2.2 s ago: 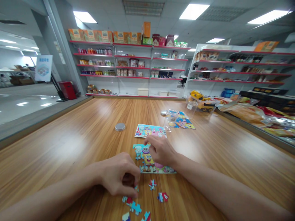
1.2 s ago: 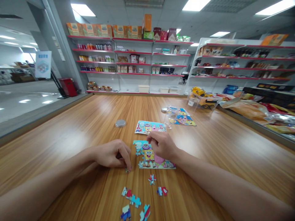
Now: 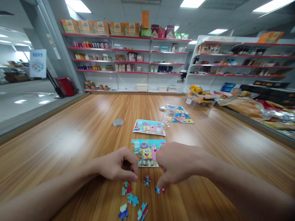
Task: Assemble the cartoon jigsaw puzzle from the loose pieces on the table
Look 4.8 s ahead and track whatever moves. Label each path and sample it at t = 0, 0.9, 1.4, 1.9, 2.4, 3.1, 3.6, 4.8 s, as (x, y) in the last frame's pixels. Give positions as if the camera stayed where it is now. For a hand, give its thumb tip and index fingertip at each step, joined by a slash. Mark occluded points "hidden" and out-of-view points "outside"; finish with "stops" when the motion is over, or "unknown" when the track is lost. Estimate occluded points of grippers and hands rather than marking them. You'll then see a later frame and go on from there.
light blue puzzle piece: (133, 200) (136, 198) (137, 194) (138, 192) (136, 153) (137, 148) stops
cyan puzzle piece with red and white stripe: (143, 212) (143, 212) (152, 215) (152, 210) stops
left hand: (138, 184)/(135, 183) (137, 200)/(142, 199) (137, 195)/(141, 188) (137, 205)/(142, 192) (139, 150)/(139, 151) (138, 144)/(139, 141) (138, 144)/(139, 141) (139, 148)/(138, 153)
right hand: (158, 184)/(167, 175) (152, 201)/(160, 187) (152, 208)/(160, 192) (145, 140)/(153, 148) (145, 141)/(153, 148) (143, 149)/(138, 142) (145, 145)/(139, 145) (142, 143)/(143, 144)

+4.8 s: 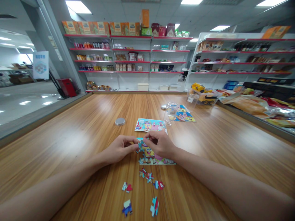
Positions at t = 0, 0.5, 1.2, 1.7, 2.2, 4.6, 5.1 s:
light blue puzzle piece: (141, 145) (139, 146) (140, 148) (140, 149) (140, 151) (142, 155) (142, 155)
left hand: (141, 146)/(140, 151) (139, 139)/(135, 146) (136, 147)/(142, 148) (135, 149)/(142, 149) (135, 149)/(141, 151) (125, 136)/(129, 133) (125, 136)/(129, 133)
right hand: (144, 141)/(145, 143) (144, 146)/(145, 149) (146, 149)/(145, 151) (144, 149)/(145, 153) (143, 152)/(142, 150) unknown

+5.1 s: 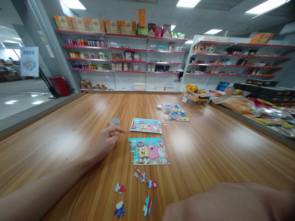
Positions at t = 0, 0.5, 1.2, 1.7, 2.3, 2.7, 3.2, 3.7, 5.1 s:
cyan puzzle piece with red and white stripe: (147, 206) (147, 206) (144, 193) (141, 185) (126, 170) (124, 160) (125, 146) (128, 144) (129, 144)
red, blue and white puzzle piece: (152, 184) (152, 184) (158, 202) stops

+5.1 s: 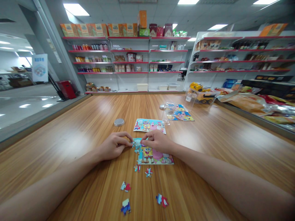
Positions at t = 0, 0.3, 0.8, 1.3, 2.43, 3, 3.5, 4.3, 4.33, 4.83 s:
red and pale green puzzle piece: (125, 187) (125, 187) (125, 187) (125, 187) (125, 187) (125, 187) (125, 187) (130, 175) stops

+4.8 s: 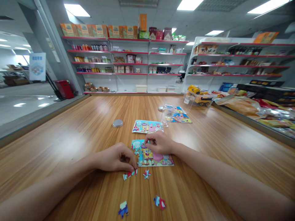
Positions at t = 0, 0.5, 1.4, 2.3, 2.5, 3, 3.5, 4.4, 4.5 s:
small teal and red puzzle piece: (134, 172) (133, 170) (133, 170) (133, 170) (133, 170) (133, 170) (133, 170) (130, 167) (127, 160)
red and pale green puzzle piece: (127, 176) (126, 176) (126, 176) (126, 176) (126, 176) (121, 174) (119, 176) stops
round silver lid: (118, 123) (118, 123) hidden (123, 128) (120, 130) stops
left hand: (135, 172)/(136, 172) (129, 135)/(121, 142) unknown
right hand: (147, 146)/(146, 146) (144, 146)/(142, 147) (107, 148)/(103, 148) (154, 137)/(159, 142) stops

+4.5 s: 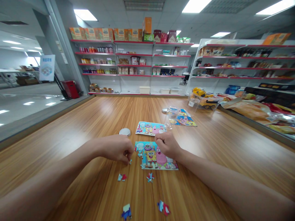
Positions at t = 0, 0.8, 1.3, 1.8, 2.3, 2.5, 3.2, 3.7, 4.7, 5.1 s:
small teal and red puzzle piece: (130, 161) (132, 154) (136, 151) stops
red, blue and white puzzle piece: (164, 207) (164, 207) (164, 207) (164, 207) (164, 207) (164, 207) (164, 207) (164, 207) (164, 207) (165, 217)
left hand: (126, 164)/(127, 163) (130, 157)/(131, 154) (135, 155)/(135, 150) (133, 156)/(136, 160) (133, 156)/(134, 159) (133, 157)/(135, 159) (134, 157)/(130, 160) (132, 157)/(132, 159) (145, 175)/(148, 178) (154, 213)/(156, 212)
right hand: (158, 140)/(163, 147) (157, 141)/(162, 147) (157, 141)/(162, 147) (157, 141)/(162, 147) (155, 147)/(151, 150) (153, 151)/(148, 155) (152, 150)/(156, 157) (153, 153)/(150, 156) (153, 155)/(153, 156) (152, 156)/(154, 157)

